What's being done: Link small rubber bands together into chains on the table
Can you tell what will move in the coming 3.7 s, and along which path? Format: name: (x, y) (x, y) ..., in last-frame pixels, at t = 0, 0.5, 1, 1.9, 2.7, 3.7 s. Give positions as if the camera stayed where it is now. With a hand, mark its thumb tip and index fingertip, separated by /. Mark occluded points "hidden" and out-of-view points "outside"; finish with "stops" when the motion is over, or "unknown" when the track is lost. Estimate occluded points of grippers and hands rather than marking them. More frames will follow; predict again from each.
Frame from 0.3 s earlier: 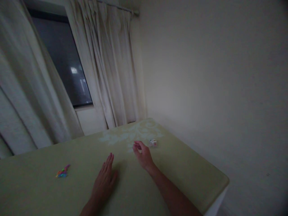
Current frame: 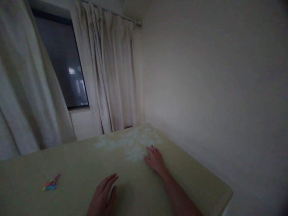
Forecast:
small clear plastic box: (143, 163) (118, 194) (118, 195) (119, 193) (119, 193) (112, 178)
clear lid with white label: (143, 160) (118, 190) (119, 191) (119, 189) (120, 188) (145, 158)
left hand: (113, 187)/(117, 177) (120, 200)/(120, 181) (120, 204)/(120, 184) (119, 202)/(117, 182) (119, 203)/(115, 182) (107, 189)/(114, 173)
right hand: (146, 157)/(147, 148) (118, 208)/(113, 186) (120, 214)/(117, 184) (121, 207)/(117, 179) (124, 208)/(120, 180) (125, 184)/(125, 171)

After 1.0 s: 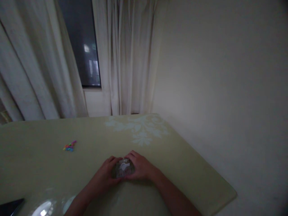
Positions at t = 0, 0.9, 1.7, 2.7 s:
small clear plastic box: (124, 169) (124, 167) (125, 167) (119, 154)
clear lid with white label: (125, 166) (125, 164) (125, 164) (150, 145)
left hand: (124, 176)/(125, 160) (123, 174)/(123, 158) (123, 175)/(121, 158) (114, 162)/(121, 151)
right hand: (123, 183)/(122, 160) (125, 178)/(123, 156) (127, 180)/(125, 157) (129, 161)/(130, 151)

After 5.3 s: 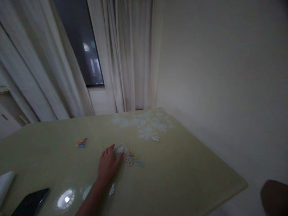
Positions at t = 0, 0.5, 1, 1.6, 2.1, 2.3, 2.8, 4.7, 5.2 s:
pile of small pastel rubber bands: (134, 159) (134, 159) (135, 159) (134, 158) (133, 160) (134, 161) (133, 156) (134, 160) (140, 158)
left hand: (121, 152)/(115, 146) (120, 152)/(115, 145) (133, 163)/(132, 152) (130, 164)/(134, 157) (130, 164)/(132, 156) (133, 167)/(135, 155) (131, 158)/(134, 155) (110, 198)/(116, 198) (136, 161)/(139, 156)

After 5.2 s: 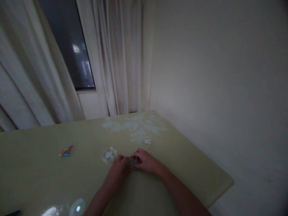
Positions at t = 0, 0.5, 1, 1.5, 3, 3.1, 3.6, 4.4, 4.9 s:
small yellow rubber band: hidden hidden hidden hidden hidden hidden (148, 194) (143, 187) (140, 184)
left hand: (128, 167)/(131, 161) (130, 160)/(131, 163) (126, 156)/(129, 155) (124, 162)/(126, 154) (124, 171)/(127, 159) (127, 166)/(129, 160) (124, 159)/(128, 157) (131, 165)/(130, 159) (128, 159)/(129, 161)
right hand: (133, 169)/(130, 159) (132, 160)/(131, 161) (132, 155)/(130, 157) (131, 161)/(130, 153) (128, 167)/(126, 161) (129, 164)/(125, 162) (132, 156)/(129, 157) (142, 190)/(141, 176) (133, 161)/(131, 158)

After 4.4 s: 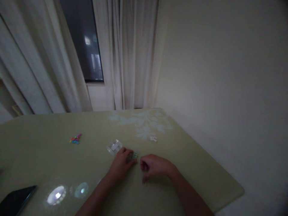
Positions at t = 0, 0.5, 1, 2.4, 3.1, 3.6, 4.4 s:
small yellow rubber band: (145, 182) (143, 179) (141, 175) stops
left hand: (134, 160)/(134, 153) (132, 153)/(132, 155) (126, 162)/(128, 153) (125, 155)/(130, 153) (124, 137)/(127, 136) (124, 161)/(132, 158) (133, 160)/(134, 163)
right hand: (144, 185)/(143, 171) (137, 156)/(134, 153) (136, 155)/(133, 155) (138, 152)/(134, 150) (135, 155)/(130, 153) (141, 152)/(135, 148) (141, 153)/(140, 152)

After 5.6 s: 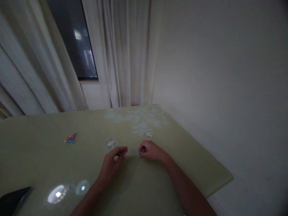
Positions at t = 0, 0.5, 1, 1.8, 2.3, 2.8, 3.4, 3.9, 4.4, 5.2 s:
small yellow rubber band: (139, 170) (139, 170) hidden hidden (133, 156) hidden hidden hidden hidden hidden
short rubber band chain: (126, 152) (125, 155) (129, 158) (124, 156) (129, 159) (129, 158) (123, 153) (124, 153) (126, 156) (126, 155)
left hand: (126, 152)/(128, 150) (125, 151)/(124, 153) (130, 157)/(132, 152) (125, 153)/(128, 150) (130, 158)/(127, 160) (130, 158)/(132, 155) (123, 150)/(124, 147) (125, 152)/(126, 150) (128, 154)/(128, 153) (127, 154)/(128, 153)
right hand: (141, 153)/(140, 152) (140, 162)/(140, 160) (132, 159)/(133, 156) (139, 172)/(137, 171) (133, 157)/(134, 155) (132, 158)/(132, 156) (128, 155)/(128, 153) (130, 150)/(132, 151) stops

